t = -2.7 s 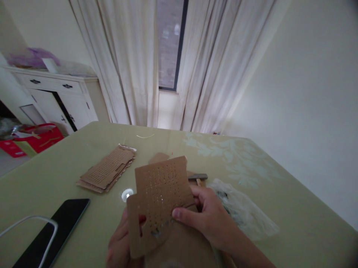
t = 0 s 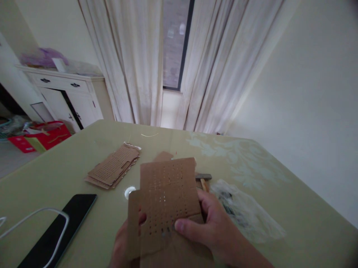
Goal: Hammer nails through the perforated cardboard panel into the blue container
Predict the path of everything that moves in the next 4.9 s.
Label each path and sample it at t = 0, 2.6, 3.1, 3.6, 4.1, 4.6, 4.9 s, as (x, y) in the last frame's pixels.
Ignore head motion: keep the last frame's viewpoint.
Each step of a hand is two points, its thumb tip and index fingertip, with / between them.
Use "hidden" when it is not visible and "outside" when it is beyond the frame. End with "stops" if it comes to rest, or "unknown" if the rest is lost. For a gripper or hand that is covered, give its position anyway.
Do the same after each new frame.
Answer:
perforated cardboard panel: (169, 219) (161, 217) (157, 226) (173, 199) (163, 213) (164, 212) (163, 215)
right hand: (177, 229)/(172, 202) (178, 228)/(170, 203) (174, 240)/(162, 210) (183, 202)/(180, 187) (168, 228)/(171, 225) (172, 224)/(173, 221) (169, 222)/(174, 222)

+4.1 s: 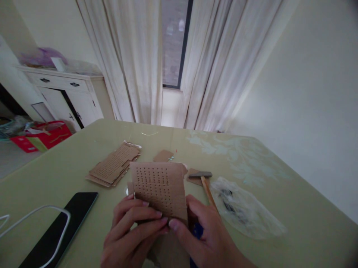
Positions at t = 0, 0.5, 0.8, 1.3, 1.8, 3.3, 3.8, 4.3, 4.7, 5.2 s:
perforated cardboard panel: (163, 210) (164, 209) (163, 212) (161, 210) (181, 187) (152, 215) (145, 228) (174, 191) (160, 209) (159, 210)
left hand: (158, 220)/(165, 223) (158, 219)/(164, 219) (160, 228)/(164, 229) unknown
right hand: (168, 225)/(171, 222) (172, 221)/(173, 218) (169, 219)/(174, 218) (171, 219)/(175, 220) (190, 189)/(192, 196) (178, 209)/(173, 211) (170, 219)/(172, 225) (188, 192)/(184, 196) (173, 222)/(174, 227) (170, 223)/(178, 230)

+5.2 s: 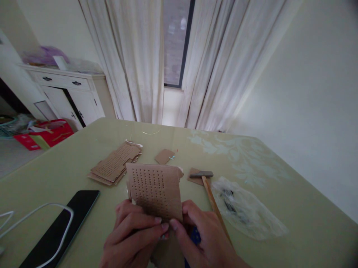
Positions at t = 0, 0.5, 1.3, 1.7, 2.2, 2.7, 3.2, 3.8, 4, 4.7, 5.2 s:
perforated cardboard panel: (161, 209) (186, 187) (188, 221) (188, 219) (187, 219) (186, 220) (187, 220) stops
bunch of steel nails: hidden (147, 198) (146, 195) (145, 196) (139, 196) stops
left hand: (160, 227)/(166, 231) (151, 189)/(151, 190) (148, 196)/(150, 195) (150, 194)/(151, 194) (167, 210)/(168, 198) (172, 209)/(172, 200) (173, 208)/(173, 198) (174, 206)/(173, 198) (171, 204)/(171, 198) (136, 187)/(134, 190) (125, 193)/(126, 199)
right hand: (172, 223)/(179, 229) (198, 184)/(197, 185) (203, 218)/(197, 218) (201, 217)/(198, 217) (198, 217)/(198, 207) (199, 219)/(197, 205) (196, 235)/(194, 205) (197, 231)/(194, 207) (200, 226)/(193, 207) (212, 199)/(210, 197) (212, 205)/(210, 195)

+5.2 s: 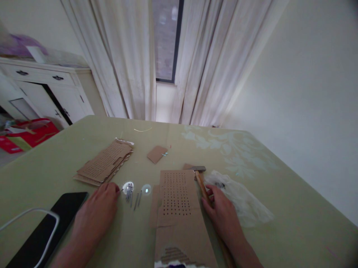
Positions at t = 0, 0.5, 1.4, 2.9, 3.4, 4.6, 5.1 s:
wooden-handled hammer: (209, 202) (211, 206) (209, 206) (204, 207) (204, 210) (200, 215) (208, 206)
steel nail: (121, 190) (153, 203) (164, 214) (168, 215) (167, 219) hidden (167, 220)
left hand: (116, 192)/(118, 198) (149, 198)/(150, 200) (161, 206)/(162, 209) (163, 213)/(168, 220) (165, 215)/(167, 225) (168, 231)/(171, 208) (128, 186)/(125, 191)
right hand: (205, 198)/(203, 188) (206, 200)/(202, 188) (202, 199)/(201, 188) (201, 211)/(210, 220) (200, 212)/(210, 220) (199, 219)/(205, 224) (203, 210)/(212, 216)

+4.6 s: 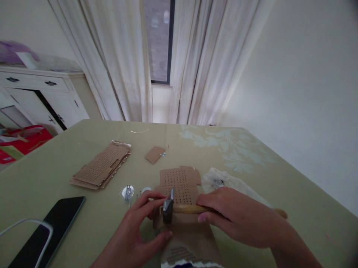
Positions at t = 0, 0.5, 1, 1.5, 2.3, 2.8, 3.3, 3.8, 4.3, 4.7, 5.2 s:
wooden-handled hammer: (199, 209) (207, 200) (207, 199) (208, 199) (207, 201) (207, 201) (216, 192) (208, 207) (210, 206) (206, 207) (214, 200)
steel nail: hidden hidden (124, 194) (156, 205) (169, 211) (169, 211) (170, 211) (171, 215) (171, 218) stops
left hand: (168, 229)/(170, 206) (127, 187)/(124, 193) (121, 194)/(119, 201) (157, 205)/(158, 206) (165, 213)/(168, 212) (165, 212)/(169, 213) (165, 212)/(171, 215) (165, 215)/(170, 218) (169, 219)/(172, 224) (172, 231)/(171, 213) (147, 198)/(145, 189)
right hand: (199, 215)/(205, 219) (203, 205)/(211, 211) (203, 206)/(211, 211) (204, 206)/(211, 210) (204, 205)/(211, 211) (204, 207)/(210, 211) (208, 199)/(218, 211) (205, 212)/(217, 221) (205, 212)/(220, 222) (205, 214)/(215, 221) (208, 207)/(221, 215)

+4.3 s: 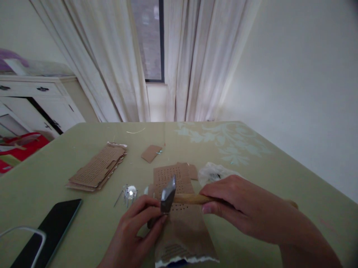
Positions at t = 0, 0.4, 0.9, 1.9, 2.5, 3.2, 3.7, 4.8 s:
wooden-handled hammer: (201, 199) (199, 201) (207, 194) (209, 191) (210, 192) (211, 189) (208, 198) (202, 205)
steel nail: hidden hidden hidden (166, 204) (168, 207) (170, 208) (173, 212) hidden
left hand: (163, 215)/(167, 220) (168, 226)/(166, 209) (141, 197)/(140, 188) (166, 203)/(165, 206) (166, 207)/(167, 210) (168, 210)/(170, 213) (169, 210)/(171, 217) (173, 225)/(174, 206)
right hand: (197, 206)/(212, 214) (197, 208)/(208, 214) (201, 200)/(214, 208) (205, 197)/(212, 201) (205, 197)/(212, 202) (206, 194)/(217, 204) (205, 207)/(218, 214) (203, 211)/(212, 216)

